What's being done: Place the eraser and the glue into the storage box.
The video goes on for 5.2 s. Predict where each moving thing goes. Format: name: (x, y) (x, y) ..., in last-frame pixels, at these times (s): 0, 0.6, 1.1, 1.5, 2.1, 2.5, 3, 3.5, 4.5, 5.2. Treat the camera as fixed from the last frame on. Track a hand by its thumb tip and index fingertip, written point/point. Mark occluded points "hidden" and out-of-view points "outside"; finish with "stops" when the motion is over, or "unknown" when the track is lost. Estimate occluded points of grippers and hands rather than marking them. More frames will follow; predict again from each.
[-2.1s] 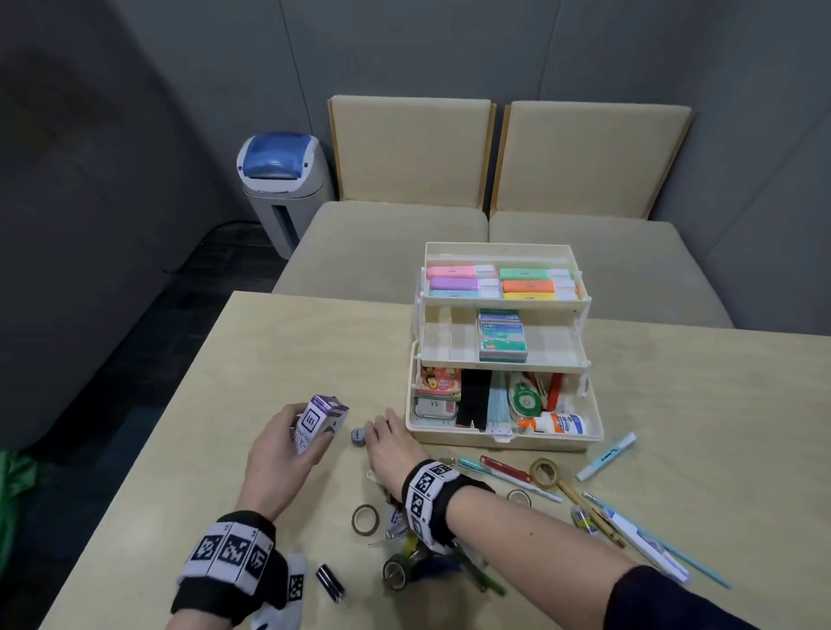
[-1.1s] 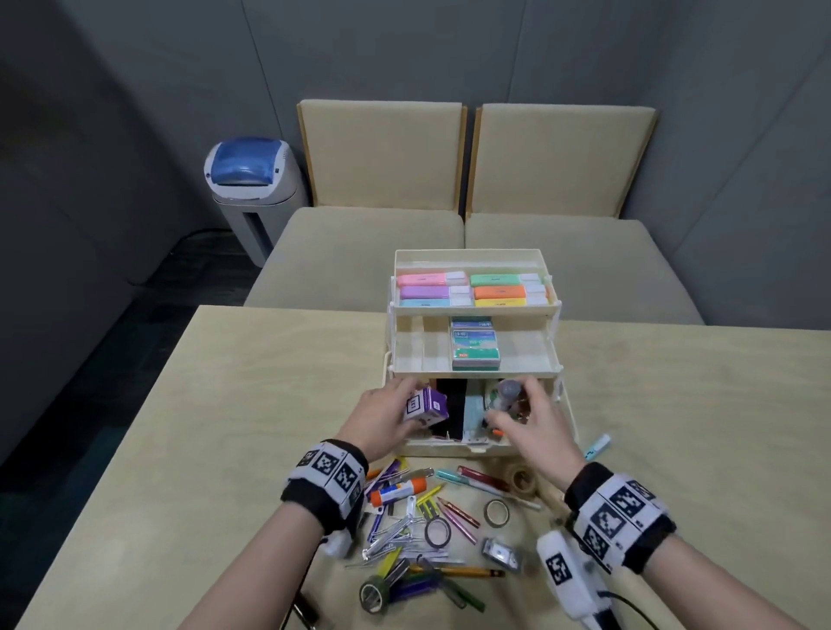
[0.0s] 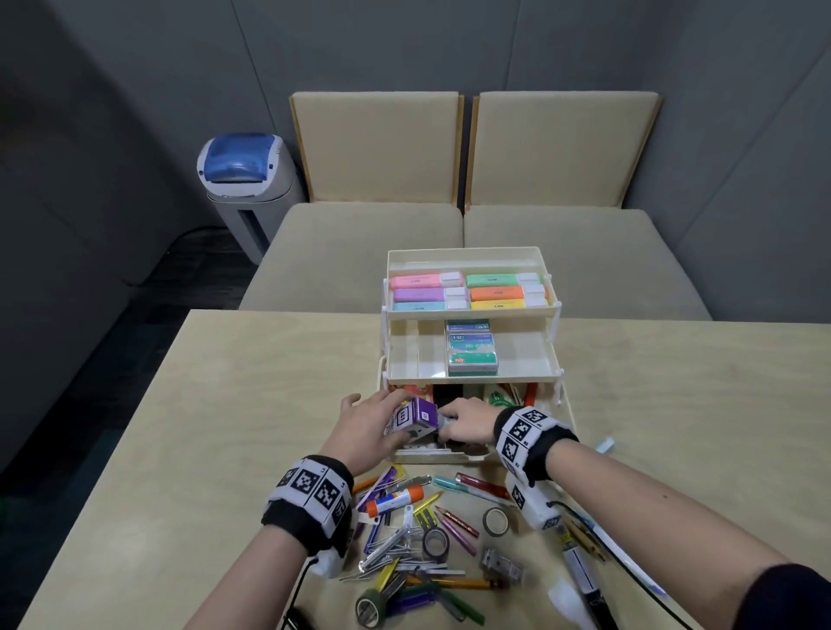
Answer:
purple and white small box: (414, 417) (426, 427) (425, 430) (422, 431) (423, 433) (424, 433) (423, 438) (419, 440) (415, 445) (415, 445)
small grey-capped bottle: (445, 421) (478, 400) (477, 402) (479, 401) (481, 407) (448, 412) (461, 403) (455, 408) (409, 420) (409, 420)
glue stick with orange cap: (395, 500) (395, 500) (395, 500) (395, 500) (395, 500) (395, 500) (395, 500) (395, 500) (395, 500) (413, 493)
left hand: (412, 429)/(414, 392) (406, 424)/(421, 411) (410, 428)/(419, 412) (407, 433)/(416, 414) (408, 424)/(422, 408) (405, 427)/(418, 412) (400, 423)/(413, 419) (401, 427)/(401, 422) (350, 467)/(359, 458) (393, 528)/(404, 483)
right hand: (435, 436)/(431, 425) (472, 411)/(475, 409) (468, 412)/(475, 411) (471, 410)/(478, 410) (473, 415)/(476, 409) (458, 423)/(451, 421) (458, 416)/(457, 407) (453, 421)/(457, 415) (432, 420)/(413, 403) (566, 553)/(549, 551)

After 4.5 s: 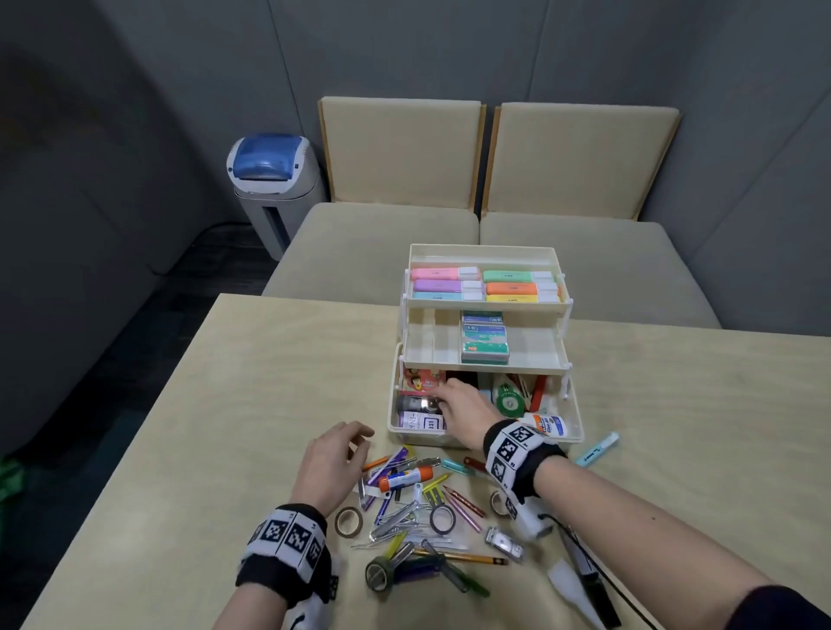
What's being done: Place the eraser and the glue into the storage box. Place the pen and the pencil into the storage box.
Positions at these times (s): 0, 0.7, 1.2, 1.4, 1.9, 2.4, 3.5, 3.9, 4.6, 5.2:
glue stick with orange cap: (405, 478) (423, 472) (362, 470) (368, 472) (467, 479) (438, 472) (395, 462) (432, 406) (483, 430) (494, 430)
small eraser in clear case: (504, 543) (504, 543) (504, 543) (504, 543) (504, 543) (504, 543) (487, 531) (488, 505) (547, 426) (552, 420)
black-capped marker: (588, 574) hidden hidden hidden (581, 557) (559, 512) stops
left hand: (367, 440)/(375, 434) (403, 503)/(415, 462) (371, 482)/(362, 469) (380, 480)/(372, 465) (473, 486)/(473, 467) (446, 478)/(443, 457) (404, 461)/(401, 458) (434, 409)/(438, 390) (483, 428)/(480, 421) (469, 424)/(486, 432)
right hand: (444, 404)/(427, 388) (567, 533)/(550, 529) (543, 545)/(537, 546) (528, 542)/(523, 545) (605, 603)/(616, 599) (595, 536)/(596, 525) (491, 545)/(497, 514) (489, 505)/(488, 494) (554, 421)/(542, 421) (557, 424)/(555, 417)

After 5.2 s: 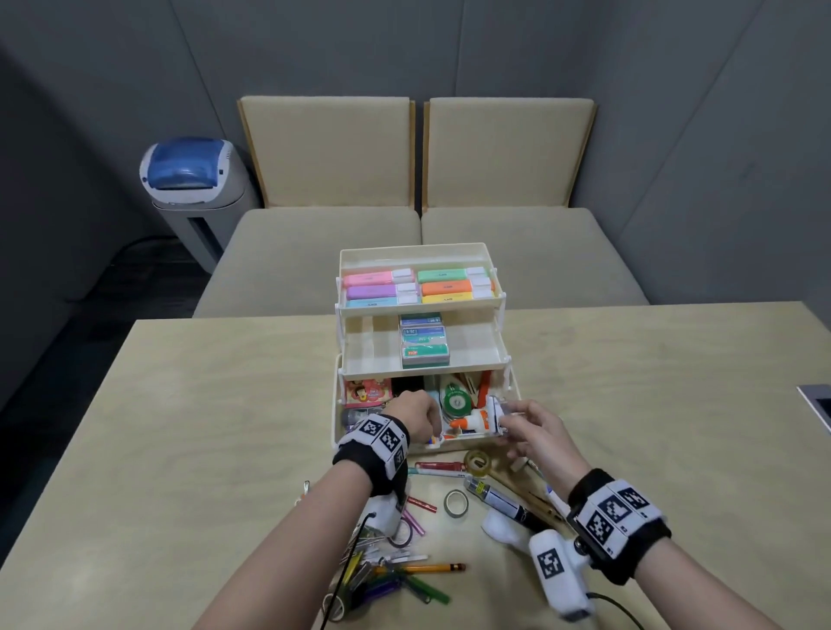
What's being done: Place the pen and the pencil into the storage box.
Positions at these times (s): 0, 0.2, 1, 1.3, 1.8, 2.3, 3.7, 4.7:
small eraser in clear case: (496, 416) (505, 384) (481, 344) stops
black-capped marker: (504, 503) (504, 503) (504, 503) (504, 503) (490, 486) (485, 424) (435, 421) (435, 421)
brown tape roll: hidden hidden hidden hidden hidden hidden (299, 553) (309, 512)
green tape roll: (335, 605) (335, 605) (335, 605) (335, 605) (335, 605) (335, 605) (335, 605) (373, 545)
left hand: (417, 429)/(436, 435) (422, 426)/(430, 429) (360, 452)/(371, 449) (345, 485)/(359, 484) (327, 513)/(340, 514) (322, 497)/(335, 498) (273, 520)/(273, 514) (328, 512)/(316, 497)
right hand: (501, 420)/(499, 412) (500, 392)/(497, 382) (489, 348)/(494, 341) (477, 454)/(477, 452) (509, 499)/(507, 487) (490, 421)/(495, 414) (447, 522)/(443, 524) (373, 564)/(374, 547)

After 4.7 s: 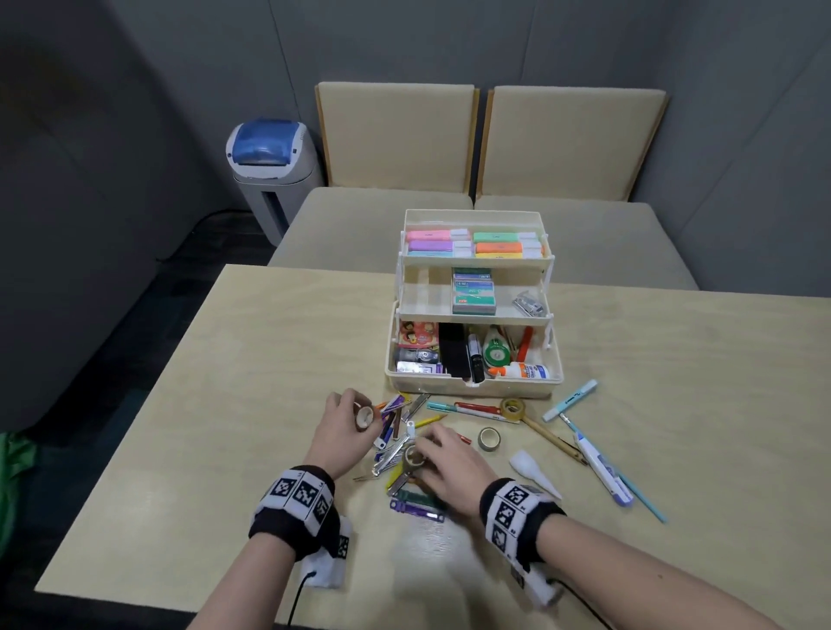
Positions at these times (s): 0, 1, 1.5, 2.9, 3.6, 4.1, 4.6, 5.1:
small eraser in clear case: (528, 304) (528, 304) (528, 304) (528, 304) (530, 301) (532, 298) (567, 286) (544, 297)
brown tape roll: (365, 417) hidden hidden (530, 272) stops
green tape roll: (414, 456) (487, 334) (519, 280) hidden hidden hidden hidden hidden
purple tape roll: hidden (454, 441) (487, 317) hidden hidden hidden hidden hidden
grey-green tape roll: (490, 438) (485, 427) (516, 291) (556, 282) hidden hidden hidden (529, 289)
left hand: (380, 421)/(370, 408) (463, 447)/(451, 426) (498, 322)/(487, 309) (510, 292)/(511, 290) (522, 290)/(509, 289) (526, 285)/(521, 280) (536, 296)/(540, 279) (525, 299)/(527, 295)
right hand: (414, 466)/(416, 456) (481, 428)/(488, 432) (517, 285)/(519, 284) (538, 279)/(545, 279) (514, 280)/(509, 281) (524, 295)/(542, 285) (564, 284)/(574, 284) (550, 287)/(563, 291)

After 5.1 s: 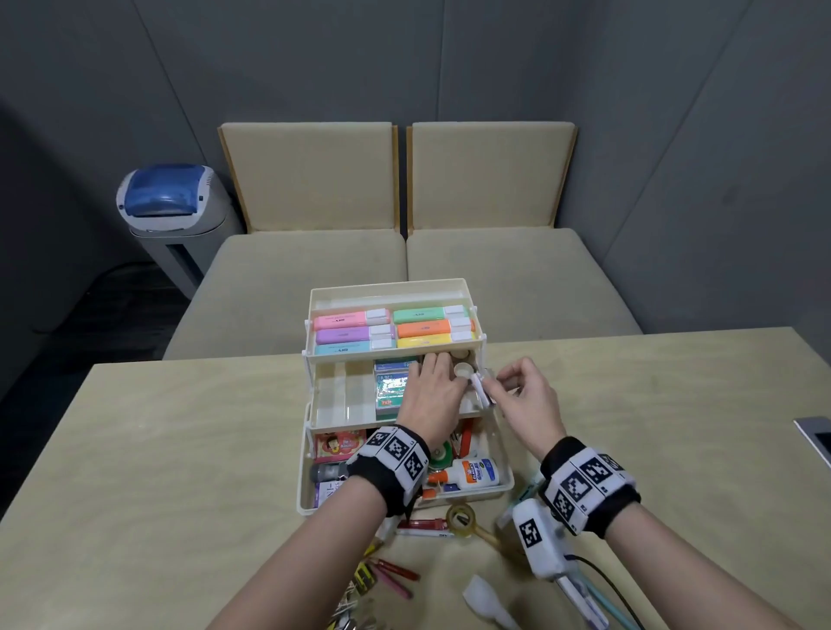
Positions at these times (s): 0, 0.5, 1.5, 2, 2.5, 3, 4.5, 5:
small eraser in clear case: (480, 388) (457, 384) (463, 391) stops
gold tape roll: (461, 520) (461, 520) (488, 469) hidden hidden hidden (447, 402) (441, 404)
light blue pen: (512, 509) (512, 509) (512, 509) (512, 509) (512, 509) (521, 510) (529, 502) (530, 500)
left hand: (460, 391)/(462, 383) (421, 404)/(424, 394) (487, 485)/(491, 470) (448, 400)/(450, 397) (457, 396)/(439, 387) (459, 393)/(439, 386) (442, 414)/(442, 409) (465, 507)/(466, 497)
right hand: (486, 377)/(501, 380) (460, 387)/(462, 379) (532, 492)/(527, 488) (540, 486)/(533, 487) (551, 503)/(544, 499) (534, 489)/(531, 486) (548, 490)/(543, 492) (519, 486)/(535, 495)

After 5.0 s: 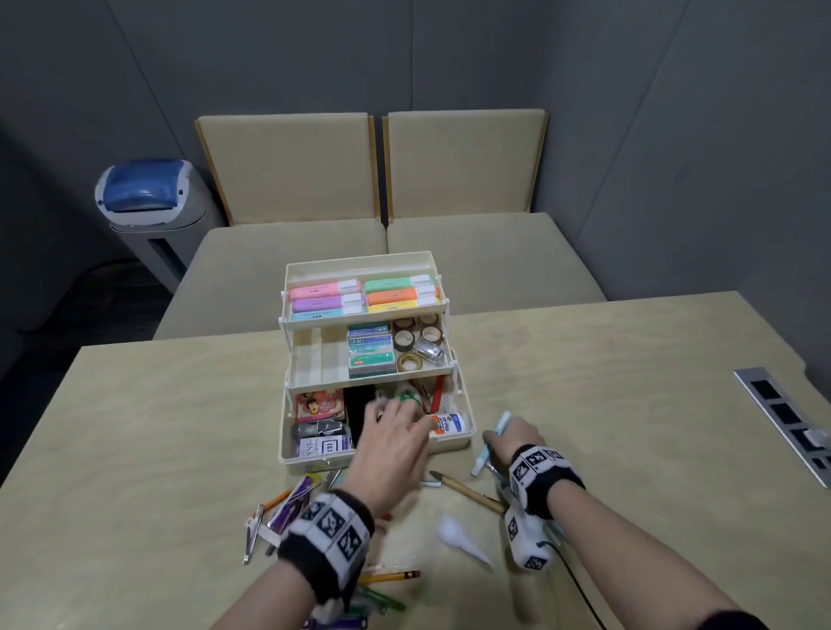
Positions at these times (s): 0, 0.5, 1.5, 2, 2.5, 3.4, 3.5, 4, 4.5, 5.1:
light blue pen: (491, 443) (549, 445) (476, 505) (361, 570) (376, 537) (376, 511) (376, 500) (428, 272) (373, 494) (375, 505)
thin blue pencil: (494, 473) (494, 473) (468, 498) (364, 577) (380, 536) (402, 513) (404, 502) (452, 290) (375, 498) (376, 510)
tan wooden pen: (469, 492) (493, 506) (320, 447) (252, 488) (273, 491) (233, 460) (235, 435) (335, 261) (296, 298) (302, 305)
orange pencil: (388, 575) (388, 575) (388, 575) (374, 550) (361, 526) (367, 505) (367, 495) (425, 273) (377, 505) hidden
teal and white pen: (389, 481) (389, 481) (389, 481) (389, 481) (389, 481) (389, 481) (389, 481) (389, 481) (374, 481) (373, 491)
left hand: (429, 445)/(429, 438) (466, 487)/(474, 474) (310, 470)/(306, 466) (253, 504)/(239, 527) (273, 504)/(261, 522) (226, 474)/(234, 493) (219, 453)/(239, 458) (317, 270)/(323, 271) (277, 312)/(284, 325) (284, 319)/(288, 331)
right hand: (484, 436)/(499, 445) (541, 452)/(545, 461) (478, 514)/(479, 512) (374, 587)/(381, 564) (382, 558)/(393, 550) (378, 519)/(379, 522) (376, 502)/(382, 517) (415, 287)/(426, 301) (406, 491)/(401, 489) (402, 497)/(398, 484)

